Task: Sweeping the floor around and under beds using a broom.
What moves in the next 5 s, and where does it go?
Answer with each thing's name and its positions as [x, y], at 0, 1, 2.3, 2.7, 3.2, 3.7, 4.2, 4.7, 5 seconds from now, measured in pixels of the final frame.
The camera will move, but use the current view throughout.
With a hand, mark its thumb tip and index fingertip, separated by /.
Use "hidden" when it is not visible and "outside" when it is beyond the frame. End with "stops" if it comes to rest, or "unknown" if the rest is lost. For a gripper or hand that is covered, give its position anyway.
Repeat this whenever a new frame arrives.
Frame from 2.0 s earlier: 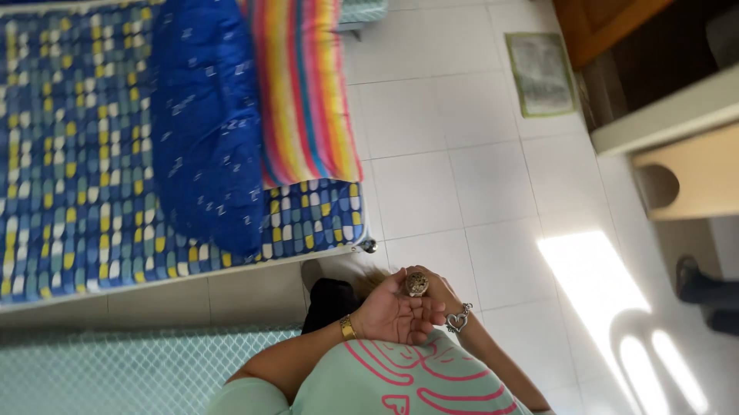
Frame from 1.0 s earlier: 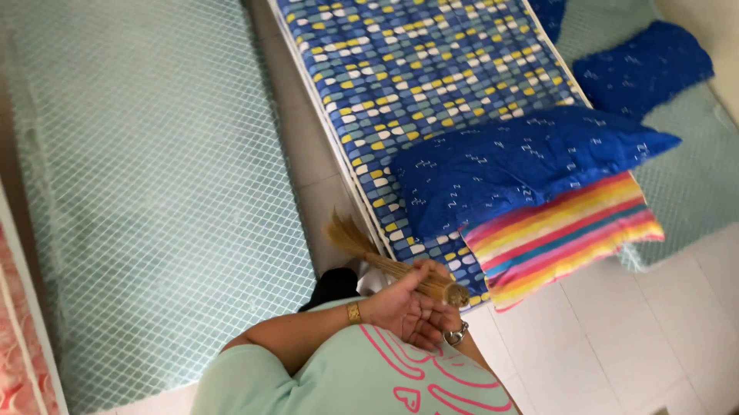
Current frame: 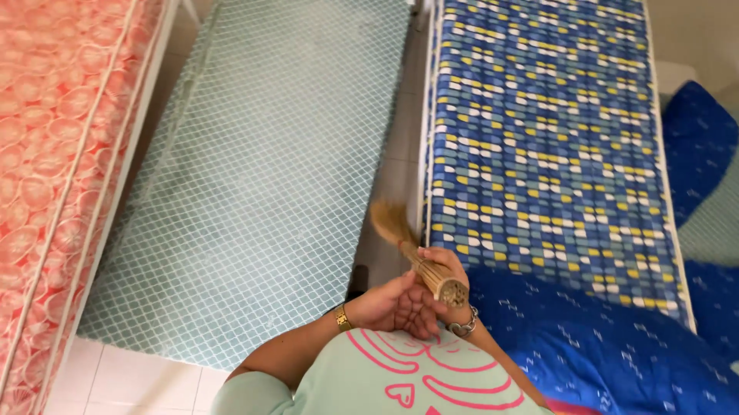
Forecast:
straw broom: [418, 258] [470, 57] outside outside outside outside outside [418, 16] [424, 25]
left hand: [410, 269]/[439, 312] [447, 105]/[460, 117] outside outside outside outside outside [411, 34]/[409, 42] [402, 32]/[400, 45]
right hand: [424, 272]/[429, 254] [460, 72]/[476, 43] outside outside outside outside outside [437, 44]/[436, 26] [433, 73]/[435, 60]

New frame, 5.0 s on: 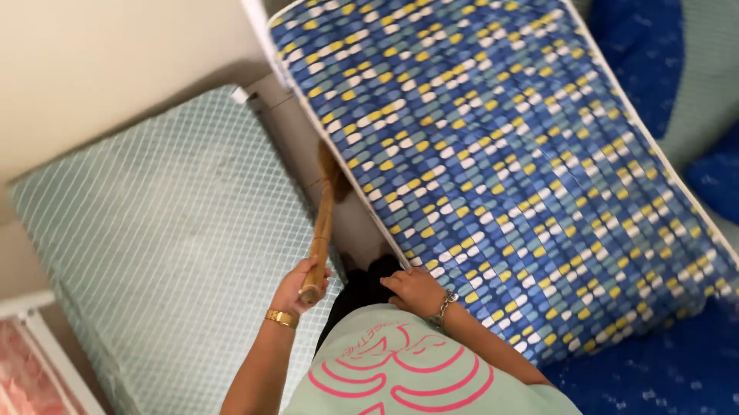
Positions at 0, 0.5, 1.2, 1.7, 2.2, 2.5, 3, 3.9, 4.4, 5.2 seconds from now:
straw broom: [324, 217] [339, 233] [319, 252] [357, 226] [362, 212] [365, 210] [373, 239] [425, 308] [428, 315] [429, 320]
left hand: [314, 257]/[321, 262] [348, 285]/[343, 282] [297, 297]/[293, 291] [364, 251]/[358, 253] [371, 236]/[363, 239] [378, 239]/[372, 239] [382, 279]/[377, 277] [422, 331]/[418, 330] [427, 343]/[420, 346] [424, 347]/[420, 349]
right hand: [393, 303]/[383, 284] [444, 351]/[442, 328] [475, 361]/[475, 341] [482, 364]/[494, 350] [470, 344]/[483, 332] [468, 355]/[483, 343] outside/[506, 406] outside outside outside

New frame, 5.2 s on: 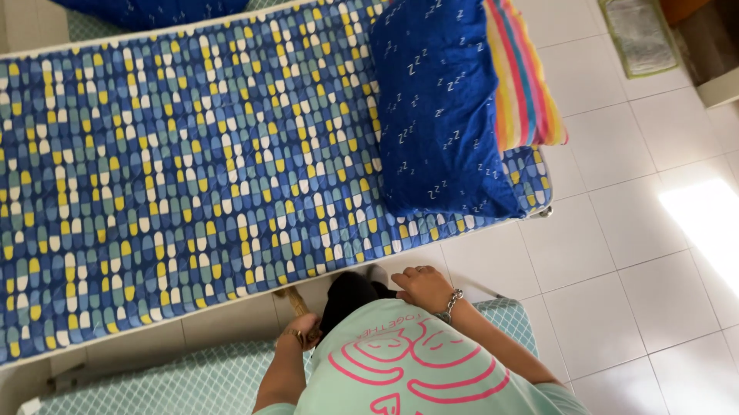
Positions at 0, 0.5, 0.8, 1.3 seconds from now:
straw broom: [297, 304] [280, 312] [233, 352] [361, 303]
left hand: [321, 318]/[321, 323] [292, 336]/[291, 338] [255, 401]/[238, 396] [395, 321]/[374, 317]
right hand: [400, 296]/[397, 281] [383, 288]/[373, 271] [388, 292]/[373, 275] [479, 285]/[467, 274]

